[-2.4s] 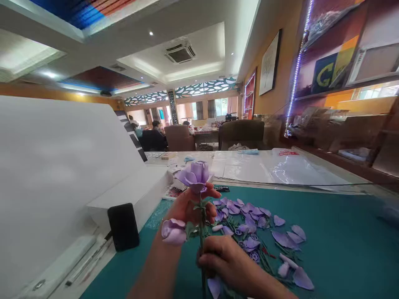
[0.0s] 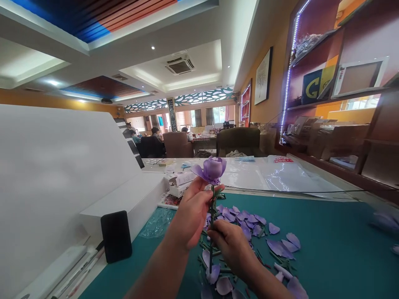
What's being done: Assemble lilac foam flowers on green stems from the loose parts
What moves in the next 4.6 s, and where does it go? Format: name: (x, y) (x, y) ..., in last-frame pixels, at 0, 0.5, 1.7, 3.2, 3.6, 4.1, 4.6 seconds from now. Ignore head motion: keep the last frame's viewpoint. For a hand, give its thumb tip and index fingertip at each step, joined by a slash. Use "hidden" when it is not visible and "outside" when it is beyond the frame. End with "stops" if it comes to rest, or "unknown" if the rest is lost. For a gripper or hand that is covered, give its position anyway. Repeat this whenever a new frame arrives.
lilac foam flower on green stem: (213, 198) (212, 196) (213, 196) (206, 198) (204, 203) (200, 211) (198, 211)
lilac foam petal: hidden hidden hidden hidden (243, 208) (210, 211) (208, 228)
left hand: (214, 189)/(217, 173) (210, 185)/(215, 177) (191, 207)/(207, 195) (207, 218)/(213, 206) (205, 222)/(211, 207) (203, 230)/(207, 214) (202, 233)/(210, 212)
right hand: (211, 231)/(217, 242) (211, 231)/(218, 243) (210, 237)/(214, 248) (261, 224)/(256, 227) (246, 204)/(241, 207) (206, 217)/(202, 218) (205, 237)/(199, 225)

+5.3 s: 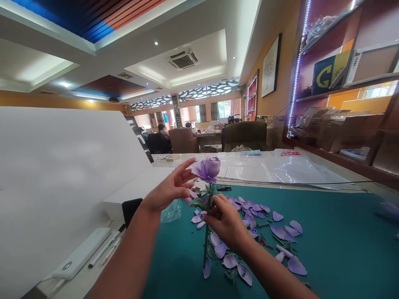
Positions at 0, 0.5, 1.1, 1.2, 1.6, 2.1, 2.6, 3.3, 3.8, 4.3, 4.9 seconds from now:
lilac foam flower on green stem: (209, 196) (203, 197) stops
lilac foam petal: hidden hidden hidden hidden hidden (219, 186) (215, 175) (209, 175) (205, 175) (204, 175) (202, 175)
left hand: (189, 194)/(193, 162) (201, 191)/(201, 159) (199, 190)/(197, 156) (198, 189)/(197, 156) (199, 188)/(203, 161) (200, 187)/(202, 160) (203, 188)/(205, 160) stops
right hand: (206, 217)/(209, 215) (203, 219)/(200, 214) (202, 221)/(196, 214) (202, 221)/(196, 214) (200, 221)/(197, 214) (224, 191)/(220, 188) (222, 174)/(220, 179) (213, 173)/(217, 179) (210, 173)/(214, 179) (208, 173)/(212, 177) (207, 173)/(211, 177)

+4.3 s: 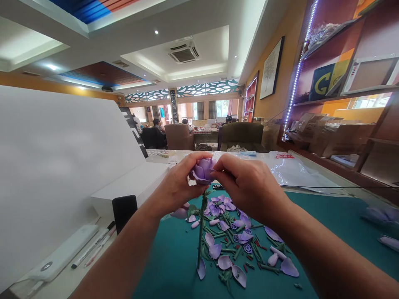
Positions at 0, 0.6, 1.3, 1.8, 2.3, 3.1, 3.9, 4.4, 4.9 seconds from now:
left hand: (209, 187)/(212, 158) (207, 186)/(211, 157) (206, 186)/(210, 157) (206, 188)/(209, 160) (204, 188)/(190, 145) (204, 188)/(200, 170) (201, 184)/(206, 157) unknown
right hand: (213, 173)/(216, 177) (212, 172)/(215, 177) (209, 173)/(212, 176) (202, 222)/(199, 218) (200, 217)/(205, 223) (198, 215)/(203, 223) (198, 219)/(201, 226) (276, 211)/(269, 210) (274, 229)/(270, 229)

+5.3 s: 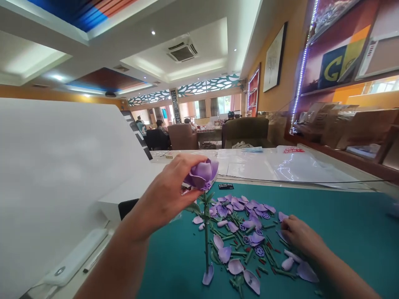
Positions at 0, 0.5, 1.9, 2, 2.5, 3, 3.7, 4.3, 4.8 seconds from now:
lilac foam petal: (285, 235) (257, 207) (193, 197) (193, 197) (193, 193) (191, 191) (192, 187) hidden hidden
right hand: (286, 229)/(285, 235) (256, 207)/(253, 203) (216, 183)/(210, 188) (216, 183)/(210, 188) (213, 181)/(208, 187) (211, 182)/(206, 185) (209, 183)/(205, 186) (209, 236)/(208, 227) (203, 235)/(201, 242)

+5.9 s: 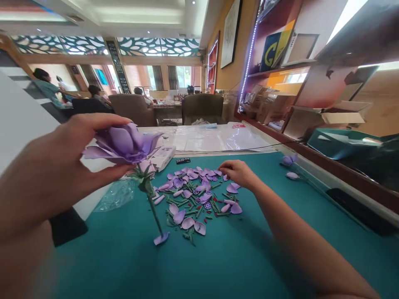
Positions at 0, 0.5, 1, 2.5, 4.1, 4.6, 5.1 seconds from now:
lilac foam flower on green stem: hidden hidden (140, 170) (130, 181) (128, 181) hidden hidden
lilac foam petal: (236, 208) (236, 208) (234, 209) (118, 145) hidden hidden hidden
lilac foam petal: (236, 185) (236, 185) (236, 185) (236, 185) (236, 185) (236, 185) (228, 189)
right hand: (220, 171)/(216, 173) (236, 203)/(233, 205) (240, 207)/(235, 208) (140, 143)/(139, 150) (157, 133)/(154, 142) (226, 170)/(224, 172) (231, 190)/(228, 191)

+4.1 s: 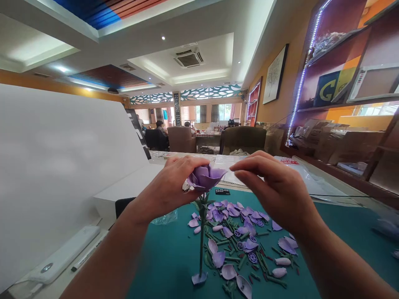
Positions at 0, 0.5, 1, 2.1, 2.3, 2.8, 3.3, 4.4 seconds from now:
lilac foam petal: (291, 243) (291, 243) (285, 242) (257, 187) (241, 185) (227, 183) (222, 183) (221, 180)
right hand: (236, 173)/(230, 177) (282, 215)/(279, 217) (288, 245)/(283, 245) (250, 188)/(245, 190) (238, 183)/(231, 188) (230, 183)/(225, 186) (227, 183)/(221, 184) (226, 181)/(221, 186)

